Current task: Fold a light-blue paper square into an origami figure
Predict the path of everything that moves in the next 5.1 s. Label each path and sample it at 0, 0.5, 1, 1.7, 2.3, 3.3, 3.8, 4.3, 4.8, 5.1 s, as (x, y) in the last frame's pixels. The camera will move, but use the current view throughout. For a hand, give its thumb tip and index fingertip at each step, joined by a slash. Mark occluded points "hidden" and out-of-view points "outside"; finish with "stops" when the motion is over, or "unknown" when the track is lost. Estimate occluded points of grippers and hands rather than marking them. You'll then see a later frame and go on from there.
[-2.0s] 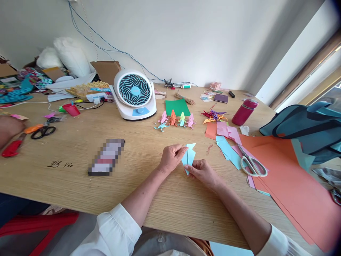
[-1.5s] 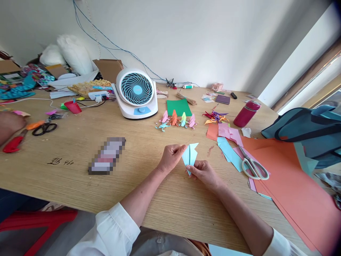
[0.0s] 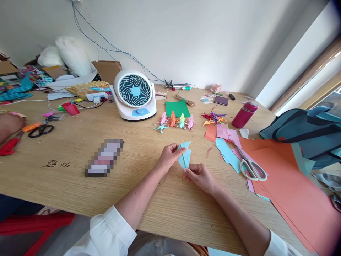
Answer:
light-blue folded origami paper: (185, 156) (186, 153) (190, 161) (194, 157) (193, 157) (196, 156) (193, 156) (188, 165) (189, 175) (189, 175)
left hand: (188, 148)/(180, 154) (193, 155)/(186, 159) (199, 165)/(195, 166) (198, 167)/(189, 167) (197, 168)/(192, 170) (198, 161)/(195, 164) (187, 156)/(188, 152) (178, 164)/(184, 161) (177, 175)/(189, 173) (186, 176)/(189, 175)
right hand: (182, 170)/(184, 180) (192, 159)/(191, 171) (193, 157)/(191, 163) (196, 154)/(197, 160) (200, 155)/(192, 151) (196, 155)/(197, 153) (199, 152)/(198, 149) (194, 160)/(193, 157) (195, 174)/(190, 172) (195, 174)/(192, 175)

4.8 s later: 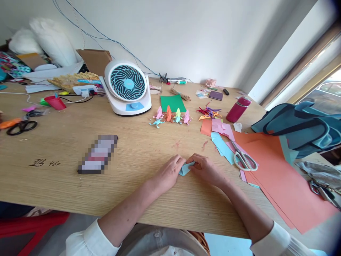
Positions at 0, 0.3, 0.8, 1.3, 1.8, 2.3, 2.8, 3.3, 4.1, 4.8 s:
left hand: (174, 169)/(186, 167) (183, 169)/(186, 168) (181, 172)/(185, 174) (180, 176)/(186, 173) (182, 173)/(184, 173) (184, 169)/(183, 173) (183, 167)/(183, 172) (182, 167)/(183, 170) (183, 166)/(183, 169) (185, 168)/(183, 169)
right hand: (192, 167)/(186, 166) (192, 167)/(189, 168) (195, 176)/(190, 177) (195, 178)/(189, 177) (195, 177)/(192, 178) (191, 176)/(189, 174) (192, 171)/(191, 174) (194, 169)/(194, 172) (195, 167)/(197, 172) (194, 166)/(197, 171)

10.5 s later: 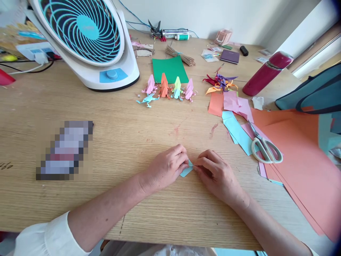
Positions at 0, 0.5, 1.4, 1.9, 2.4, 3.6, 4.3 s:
light-blue folded origami paper: (188, 169) (189, 172) (188, 170) (190, 166) (194, 151) (188, 155) (188, 158)
left hand: (187, 163)/(186, 167) (189, 167)/(190, 170) (189, 165)/(187, 167) (186, 160)/(186, 163) (188, 148)/(191, 152) (189, 154)/(186, 154) (193, 156)/(184, 156)
right hand: (197, 166)/(195, 169) (198, 168)/(191, 170) (198, 167)/(202, 174) (202, 165)/(201, 166) (199, 158)/(194, 155) (195, 149)/(192, 148) (192, 151)/(192, 150)

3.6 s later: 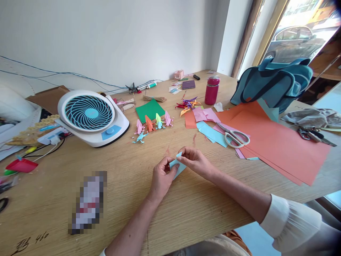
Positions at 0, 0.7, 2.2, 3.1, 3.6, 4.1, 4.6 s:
light-blue folded origami paper: (178, 165) (178, 167) (180, 168) (172, 160) (168, 159) stops
left hand: (179, 164)/(178, 166) (181, 164)/(177, 168) (182, 165)/(177, 169) (173, 160)/(171, 162) (170, 158)/(167, 162) (169, 158)/(168, 160) (166, 159)/(169, 159)
right hand: (177, 158)/(179, 159) (176, 161)/(180, 161) (176, 156)/(177, 158) (173, 170)/(178, 172) (173, 173)/(179, 174) (173, 172)/(175, 172) (176, 162)/(174, 164)

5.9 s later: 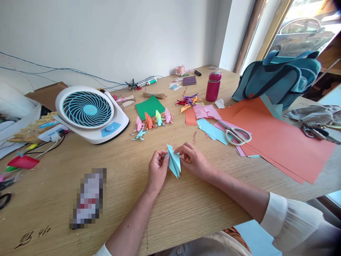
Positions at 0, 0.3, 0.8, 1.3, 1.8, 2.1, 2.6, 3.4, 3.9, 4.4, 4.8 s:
light-blue folded origami paper: (174, 162) (174, 166) (176, 173) (180, 171) (178, 173) (178, 175) (179, 174) (181, 177) stops
left hand: (171, 156)/(168, 154) (171, 157)/(172, 157) (169, 164)/(177, 161) (174, 174)/(180, 162) (175, 167)/(179, 166) (173, 172)/(179, 171) (172, 168)/(175, 172) (174, 174)/(175, 177) (179, 177)/(180, 172) (181, 178)/(178, 177) (181, 178)/(177, 171)
right hand: (181, 159)/(174, 155) (180, 161)/(175, 159) (182, 165)/(180, 167) (185, 162)/(185, 164) (185, 166)/(183, 168) (185, 168)/(183, 169) (187, 166)/(186, 170) (187, 170)/(191, 172) (186, 169)/(189, 172) (185, 169)/(186, 171) (184, 166)/(187, 168)

